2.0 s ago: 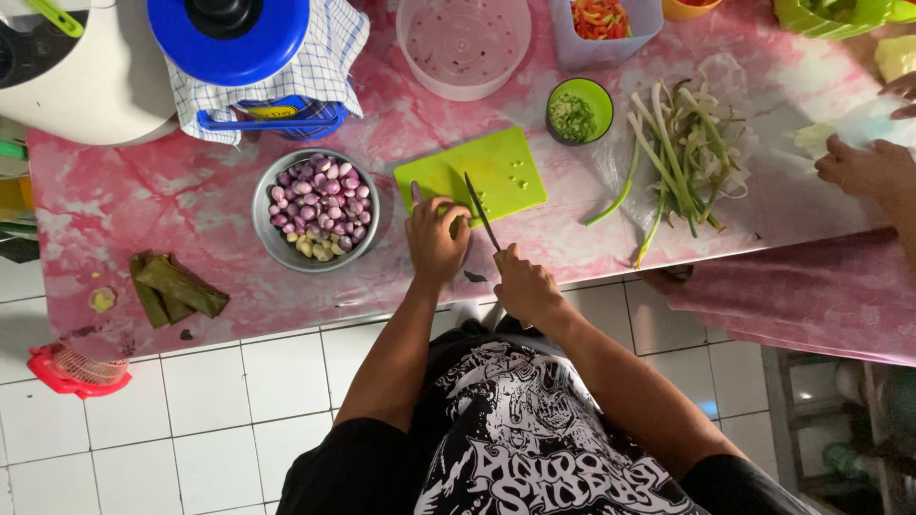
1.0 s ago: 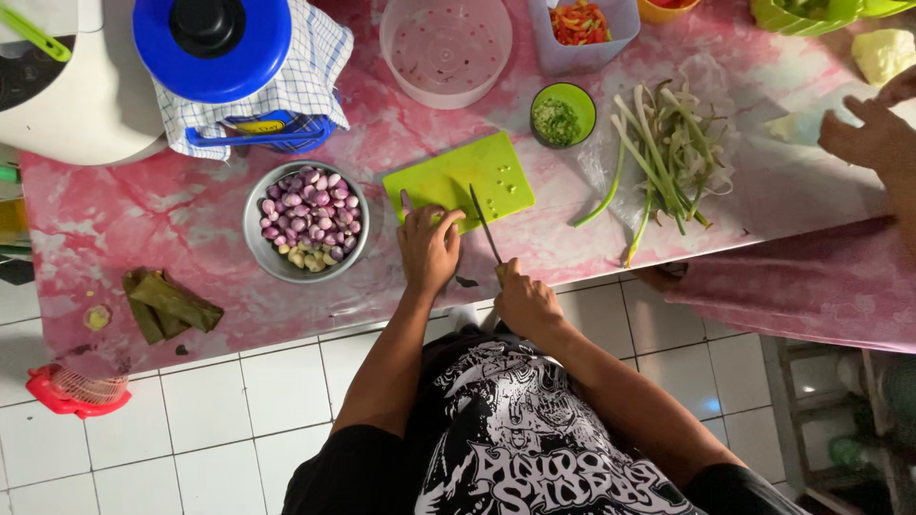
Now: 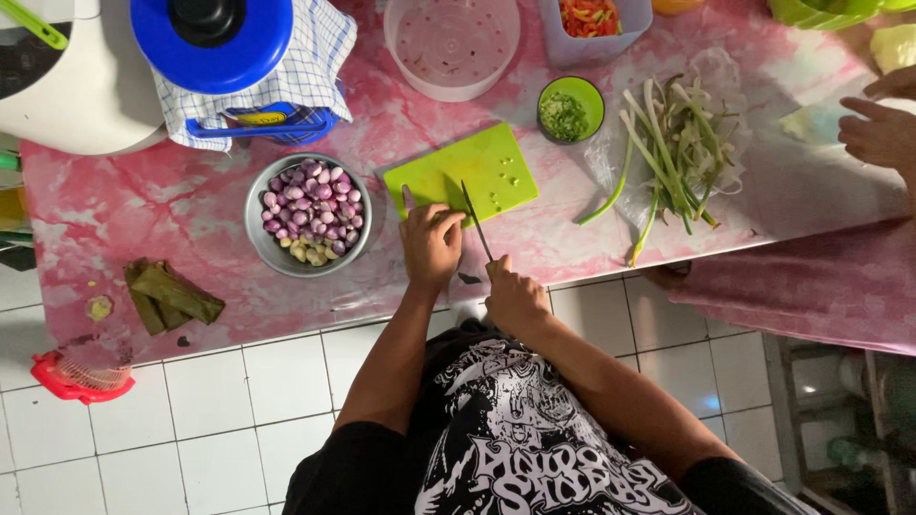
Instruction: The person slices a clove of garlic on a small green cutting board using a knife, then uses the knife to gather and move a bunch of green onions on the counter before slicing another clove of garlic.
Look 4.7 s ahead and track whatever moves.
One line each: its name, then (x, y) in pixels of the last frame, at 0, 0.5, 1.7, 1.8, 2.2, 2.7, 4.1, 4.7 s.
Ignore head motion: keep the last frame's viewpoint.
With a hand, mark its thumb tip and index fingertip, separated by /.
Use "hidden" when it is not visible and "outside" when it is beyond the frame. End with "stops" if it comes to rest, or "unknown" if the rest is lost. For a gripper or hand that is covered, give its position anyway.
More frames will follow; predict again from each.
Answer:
kitchen knife: (482, 235) (482, 232) (476, 231) (476, 225) (477, 230) (462, 236) (525, 210) (533, 212)
left hand: (459, 222)/(461, 215) (460, 220)/(462, 212) (458, 223)/(459, 214) (458, 223)/(457, 214) (459, 223)/(459, 215) (451, 229)/(439, 217) (443, 242)/(435, 225) (429, 235)/(434, 221)
right hand: (491, 299)/(498, 273) (486, 301)/(509, 266) (494, 287)/(501, 265) (496, 286)/(503, 260) (488, 294)/(502, 265) (484, 290)/(490, 266) (540, 267)/(552, 241) (555, 268)/(565, 238)

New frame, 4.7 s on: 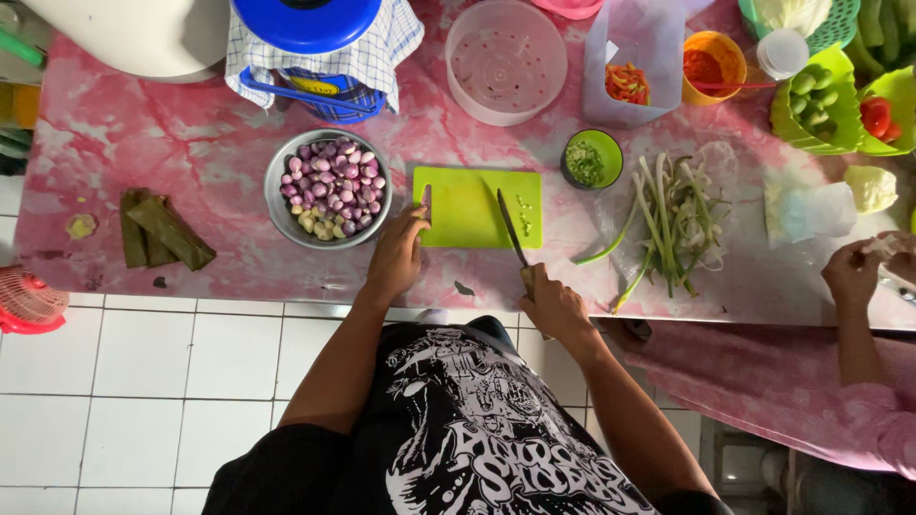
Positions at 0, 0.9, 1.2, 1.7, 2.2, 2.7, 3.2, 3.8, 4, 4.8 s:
green cutting board: (477, 207) (490, 207) (486, 213) (488, 241) (547, 191) (549, 198) (554, 206) (547, 207) (551, 208) (555, 240)
kitchen knife: (517, 245) (525, 254) (516, 263) (559, 248) (586, 229) (594, 225) (559, 238) (594, 221) (578, 220) (594, 232)
chopped green onion bits: (524, 215) (524, 215) (524, 215) (560, 234) (640, 170) (636, 186) hidden hidden hidden hidden
left hand: (416, 238)/(425, 226) (419, 227)/(408, 205) (418, 204)/(398, 208) (406, 263)/(406, 254) (451, 227)/(448, 210) (468, 234)/(464, 221) (470, 238)/(467, 224) (466, 243)/(461, 233) (468, 239)/(465, 227) (492, 246)/(493, 229)
right hand: (523, 302)/(539, 276) (531, 298)/(545, 282) (526, 304)/(535, 287) (563, 293)/(580, 270) (585, 276)/(601, 252) (593, 268)/(606, 252) (565, 282)/(571, 262) (584, 260)/(596, 249) (575, 263)/(588, 248) (603, 257)/(579, 262)

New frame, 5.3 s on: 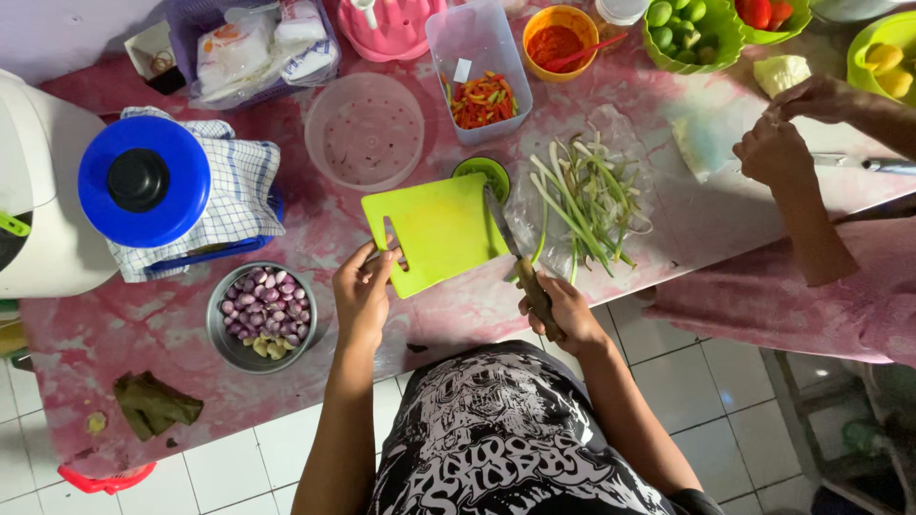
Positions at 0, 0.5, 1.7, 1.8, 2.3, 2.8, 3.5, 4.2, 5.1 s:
green cutting board: (435, 233) (446, 255) (417, 269) (417, 268) (407, 267) (388, 267) stops
kitchen knife: (517, 253) (501, 244) (438, 268) (437, 264) (431, 250) (419, 255) stops
curved green onion stalk: (542, 236) (542, 236) (542, 236) (542, 236) (542, 236) (542, 236) (522, 241) (526, 261) (473, 271)
left hand: (389, 255)/(389, 238) (396, 276)/(395, 261) (374, 317)/(361, 296) (377, 318)/(361, 294) (373, 340)/(366, 303) (375, 313)/(376, 297) (501, 288)/(505, 268) (521, 281)/(519, 268) (458, 296)/(459, 290)
right hand: (545, 275)/(524, 286) (518, 277)/(525, 259) (461, 306)/(466, 285) (450, 296)/(458, 284) (443, 276)/(455, 262) (499, 299)/(504, 295) (518, 264)/(518, 245) (534, 235)/(533, 222) (521, 208)/(520, 193)

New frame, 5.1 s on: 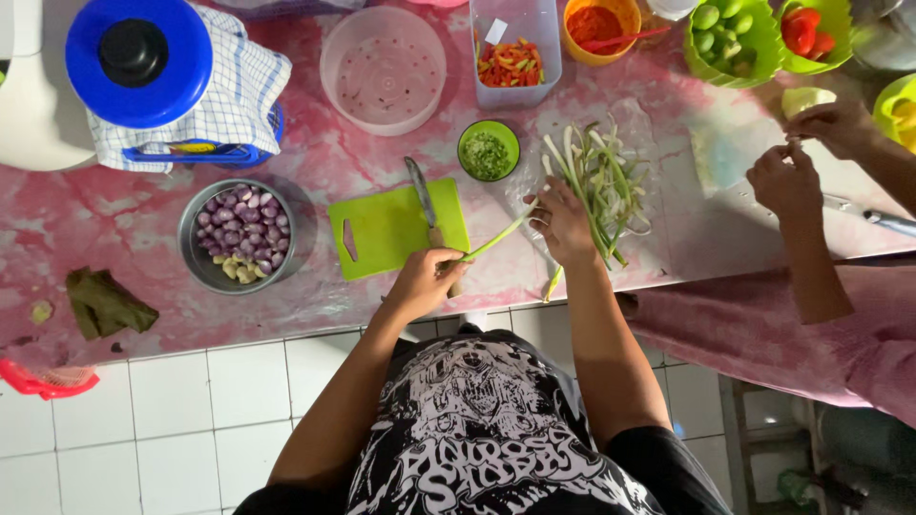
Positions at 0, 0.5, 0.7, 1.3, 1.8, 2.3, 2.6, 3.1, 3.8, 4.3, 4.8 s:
kitchen knife: (432, 223) (432, 223) (432, 223) (432, 223) (430, 224) (438, 220) (441, 230) (421, 250) (420, 250) (422, 254) (428, 256)
curved green onion stalk: (484, 248) (385, 260) (340, 269) (303, 279) (314, 266) (329, 269) (312, 272) (315, 274) (318, 271) stops
left hand: (468, 270)/(468, 264) (392, 265)/(393, 256) (371, 273)/(367, 257) (346, 282)/(353, 267) (361, 258)/(360, 250) (359, 262)/(363, 248) (389, 244)/(392, 227) (400, 240)/(401, 235) stops
right hand: (544, 193)/(545, 178) (462, 220)/(462, 225) (424, 222)/(426, 226) (420, 208)/(421, 216) (429, 243)/(449, 237) (445, 268)/(455, 237) (445, 266)/(455, 253) (427, 286)/(441, 275) (432, 297)/(433, 270) (434, 297)/(433, 276) (444, 317)/(454, 275)

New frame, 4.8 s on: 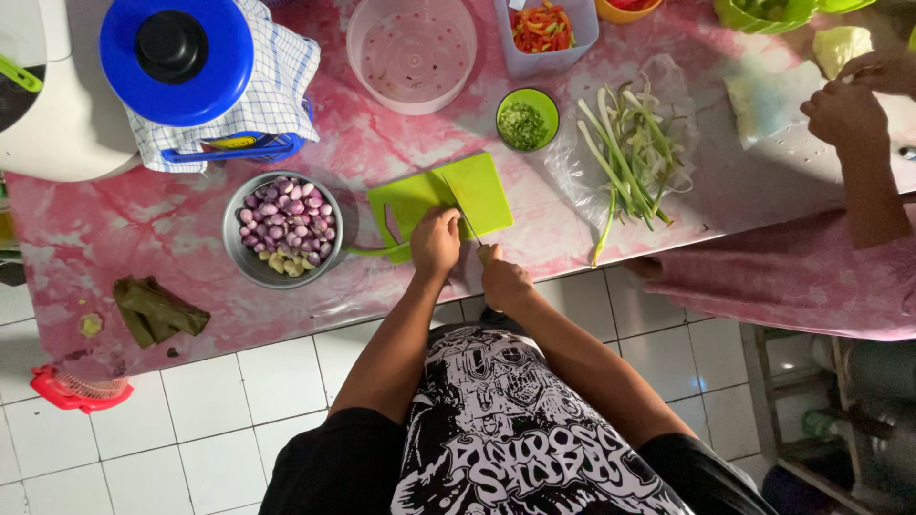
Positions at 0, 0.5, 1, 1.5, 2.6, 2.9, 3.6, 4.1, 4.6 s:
right hand: (497, 293)/(504, 251) (495, 294)/(487, 239) (494, 292)/(496, 251) (491, 296)/(494, 257) (490, 282)/(490, 243) (488, 293)/(493, 262) (489, 286)/(489, 251) stops

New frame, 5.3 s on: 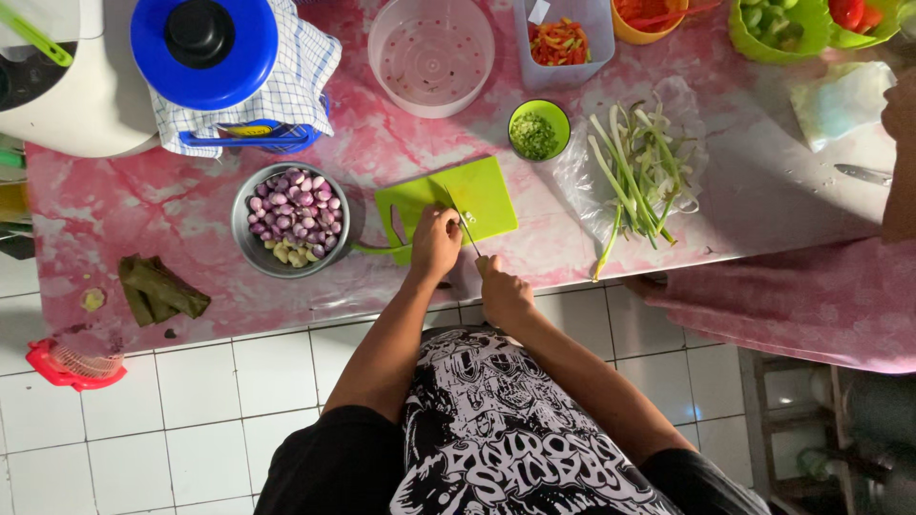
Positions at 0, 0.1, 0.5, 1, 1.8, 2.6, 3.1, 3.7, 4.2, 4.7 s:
kitchen knife: (474, 245) (474, 239) (475, 241) (474, 243) (469, 237) (469, 231) (464, 239) (463, 235) (467, 225) (468, 228)
right hand: (494, 295)/(493, 269) (493, 293)/(501, 260) (492, 292)/(489, 264) (492, 297)/(498, 266) (492, 294)/(481, 247) (498, 286)/(488, 255) (493, 296)/(484, 264) (491, 285)/(481, 254) (497, 282)/(490, 251) (495, 285)/(495, 248)

